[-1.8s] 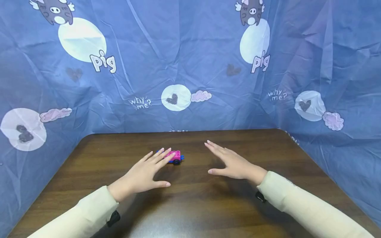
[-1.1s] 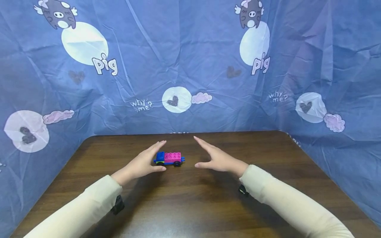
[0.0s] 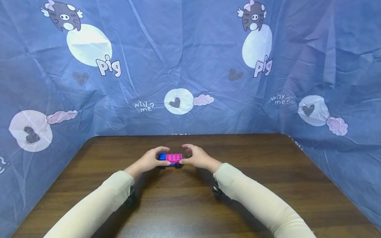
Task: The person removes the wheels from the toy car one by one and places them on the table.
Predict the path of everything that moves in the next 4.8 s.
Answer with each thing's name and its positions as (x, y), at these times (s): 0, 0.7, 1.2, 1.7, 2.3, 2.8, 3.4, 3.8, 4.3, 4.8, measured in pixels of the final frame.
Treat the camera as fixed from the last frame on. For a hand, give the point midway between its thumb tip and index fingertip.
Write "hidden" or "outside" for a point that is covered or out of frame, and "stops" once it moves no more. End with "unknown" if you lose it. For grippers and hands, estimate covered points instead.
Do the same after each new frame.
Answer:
pink and blue toy car: (171, 159) (171, 159) (173, 157) (175, 155) (181, 151) (184, 149) (187, 150) stops
black toy wheel: (179, 165) (178, 166) (180, 162) (184, 157) (191, 150) (193, 147) stops
black toy wheel: (162, 167) (163, 165) (164, 165) (167, 164) (176, 161) (179, 161) (182, 162) stops
left hand: (170, 154) (172, 157) (174, 155) (175, 153) (183, 150) (186, 147) (189, 146) stops
right hand: (180, 152) (179, 156) (180, 153) (182, 148) (187, 141) (190, 137) (194, 148) stops

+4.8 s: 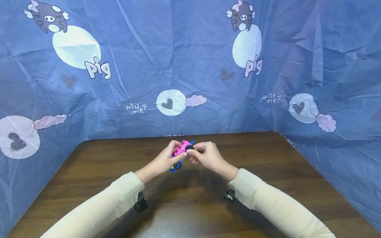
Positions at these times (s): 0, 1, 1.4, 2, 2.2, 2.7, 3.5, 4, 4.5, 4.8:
pink and blue toy car: (180, 153) (180, 153) (179, 154) (179, 158) (178, 159) (177, 160) (180, 158) stops
black toy wheel: (189, 149) (189, 147) (192, 142) (197, 138) (198, 139) (201, 139) (204, 146) (205, 152) stops
black toy wheel: (178, 165) (178, 165) (177, 167) (175, 171) (174, 172) (173, 173) (176, 172) stops
left hand: (183, 149) (182, 148) (181, 149) (180, 154) (179, 154) (179, 156) (182, 153) stops
right hand: (187, 152) (188, 146) (191, 141) (196, 137) (198, 138) (201, 137) (203, 144) (204, 149) stops

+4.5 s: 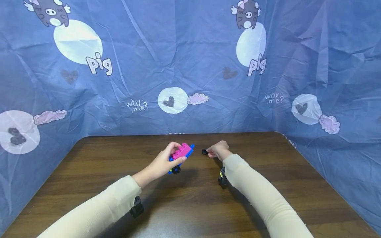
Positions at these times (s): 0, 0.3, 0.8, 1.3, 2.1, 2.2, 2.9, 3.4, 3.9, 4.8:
black toy wheel: (176, 169) (176, 170) (179, 168) (180, 166) (180, 166) (180, 164) (180, 162) stops
right hand: (206, 148) (207, 148) (209, 145) (211, 143) (203, 143) (202, 144) (192, 155) (183, 163) (179, 165) (178, 164)

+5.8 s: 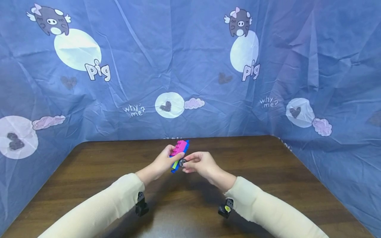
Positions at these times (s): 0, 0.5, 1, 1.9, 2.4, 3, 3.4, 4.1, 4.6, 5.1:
pink and blue toy car: (179, 153) (174, 154) (175, 157) (175, 160) (176, 161) (177, 160) (178, 162) (178, 162) (181, 162) (178, 160)
black toy wheel: (183, 163) (188, 158) (196, 155) (208, 153) (212, 151) (212, 155) stops
left hand: (180, 151) (175, 151) (176, 154) (176, 157) (177, 157) (178, 158) (178, 158) (178, 159) (182, 159) (179, 158)
right hand: (182, 160) (189, 155) (196, 153) (208, 150) (212, 150) (213, 152) (213, 152) (215, 150) (211, 146) (201, 144)

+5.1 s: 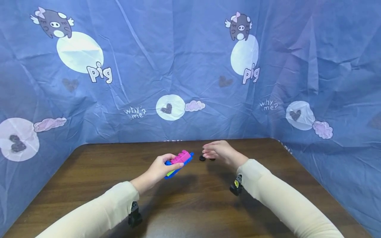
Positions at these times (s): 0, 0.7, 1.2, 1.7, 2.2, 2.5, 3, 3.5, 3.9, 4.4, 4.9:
pink and blue toy car: (179, 163) (178, 166) (177, 167) (179, 170) (180, 169) (181, 166) (183, 158) (186, 151) (185, 151) (181, 154) (178, 157)
left hand: (180, 160) (179, 164) (179, 166) (180, 169) (181, 168) (182, 163) (177, 154) (172, 155) (173, 153) (172, 151) (170, 151)
right hand: (202, 146) (187, 153) (185, 157) (185, 161) (187, 160) (189, 158) (192, 152) (195, 148) (194, 149) (191, 155) (186, 159)

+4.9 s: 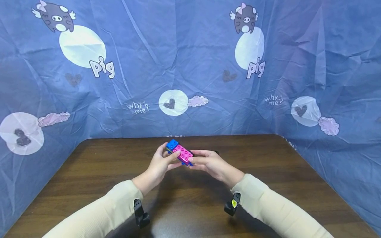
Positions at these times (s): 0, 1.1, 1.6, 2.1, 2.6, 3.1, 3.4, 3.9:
pink and blue toy car: (180, 153) (180, 156) (177, 162) (179, 163) (179, 163) stops
black toy wheel: hidden (184, 144) (184, 152) (188, 158) (189, 158) (190, 156) (190, 153) (191, 152)
left hand: (173, 146) (178, 148) (178, 154) (181, 157) stops
right hand: (189, 154) (186, 156) (185, 159) (184, 161) (186, 162) (187, 159) (187, 156) (190, 151)

